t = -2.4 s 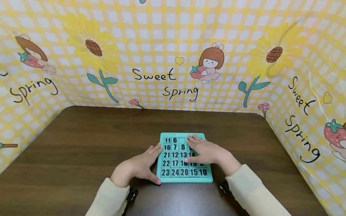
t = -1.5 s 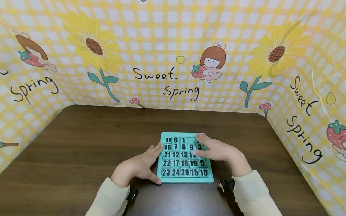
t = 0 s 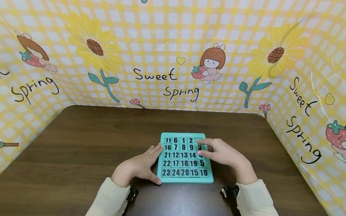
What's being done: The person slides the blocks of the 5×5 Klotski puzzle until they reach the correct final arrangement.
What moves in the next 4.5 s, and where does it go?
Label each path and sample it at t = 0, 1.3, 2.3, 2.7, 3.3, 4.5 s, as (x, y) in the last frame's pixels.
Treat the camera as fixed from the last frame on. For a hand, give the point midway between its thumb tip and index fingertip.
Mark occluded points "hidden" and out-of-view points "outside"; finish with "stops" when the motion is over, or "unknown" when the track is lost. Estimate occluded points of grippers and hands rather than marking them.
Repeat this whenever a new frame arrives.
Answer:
teal number 3 tile: (200, 148) (198, 140) stops
teal number 4 tile: (201, 155) (201, 155) (200, 153) (199, 147) stops
teal number 5 tile: (202, 163) (202, 163) (202, 163) (202, 163) (202, 163) (200, 155)
right hand: (190, 147) (190, 149) (197, 165) (197, 161) (200, 172) (199, 172)

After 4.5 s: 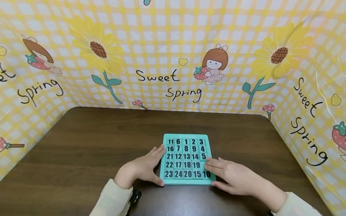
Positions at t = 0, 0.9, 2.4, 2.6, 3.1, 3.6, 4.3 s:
teal number 10 tile: (207, 174) (205, 167) (206, 164) stops
teal number 15 tile: (197, 174) (197, 174) (206, 173) hidden hidden hidden hidden
teal number 20 tile: (188, 174) (188, 174) (188, 174) (188, 174) (197, 174) hidden hidden
teal number 24 tile: (178, 174) (178, 174) (178, 174) (178, 174) (178, 174) (179, 174) (188, 173)
right hand: (201, 174) (203, 181) (199, 187) (190, 185) (196, 185) (181, 187) (185, 187)

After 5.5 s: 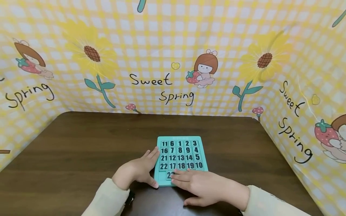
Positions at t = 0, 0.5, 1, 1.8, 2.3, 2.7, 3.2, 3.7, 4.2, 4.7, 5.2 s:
teal number 22 tile: (164, 167) (164, 167) (163, 168) (164, 176) stops
teal number 21 tile: (164, 158) (164, 158) (164, 158) (164, 158) (164, 163) (164, 167) stops
teal number 16 tile: (164, 151) (164, 151) (164, 151) (164, 151) (164, 151) (164, 151) (163, 151) (164, 153) (164, 158) stops
right hand: (171, 190) (169, 177) (161, 181) (161, 171) unknown

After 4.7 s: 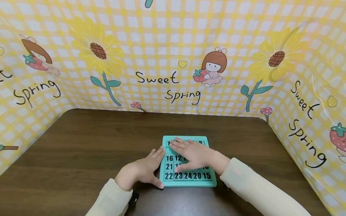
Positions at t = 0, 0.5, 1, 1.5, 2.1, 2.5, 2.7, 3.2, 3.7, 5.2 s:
teal number 1 tile: (185, 144) (185, 144) (185, 144) hidden hidden hidden (187, 143) (181, 143) (178, 143) (178, 144)
teal number 11 tile: (170, 143) (170, 145) (170, 148) (170, 151) stops
teal number 6 tile: (178, 143) (178, 143) (178, 143) (178, 143) (173, 143) (170, 143) stops

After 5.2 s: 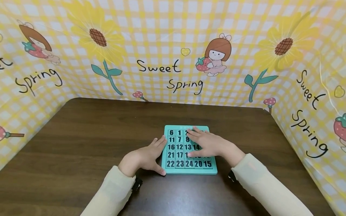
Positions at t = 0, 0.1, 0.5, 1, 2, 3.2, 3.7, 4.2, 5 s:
teal number 3 tile: hidden hidden (203, 133) (202, 133) (195, 132) stops
teal number 4 tile: hidden hidden (204, 140) (204, 140) hidden (202, 133) stops
teal number 5 tile: hidden hidden (205, 147) (205, 147) (205, 147) (205, 147) (204, 147) (204, 145) (203, 140)

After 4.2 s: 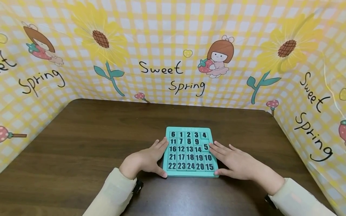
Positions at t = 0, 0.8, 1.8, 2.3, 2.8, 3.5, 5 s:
teal number 10 tile: (208, 158) (208, 158) (207, 153) (206, 150) stops
teal number 15 tile: (209, 167) (209, 167) (209, 167) (209, 167) (209, 167) (208, 159) (207, 157)
teal number 20 tile: (200, 167) (200, 167) (200, 167) (200, 167) (200, 167) (200, 167) (209, 166)
right hand: (204, 160) (205, 158) (205, 166) (205, 162) (209, 178) (206, 174) (207, 179)

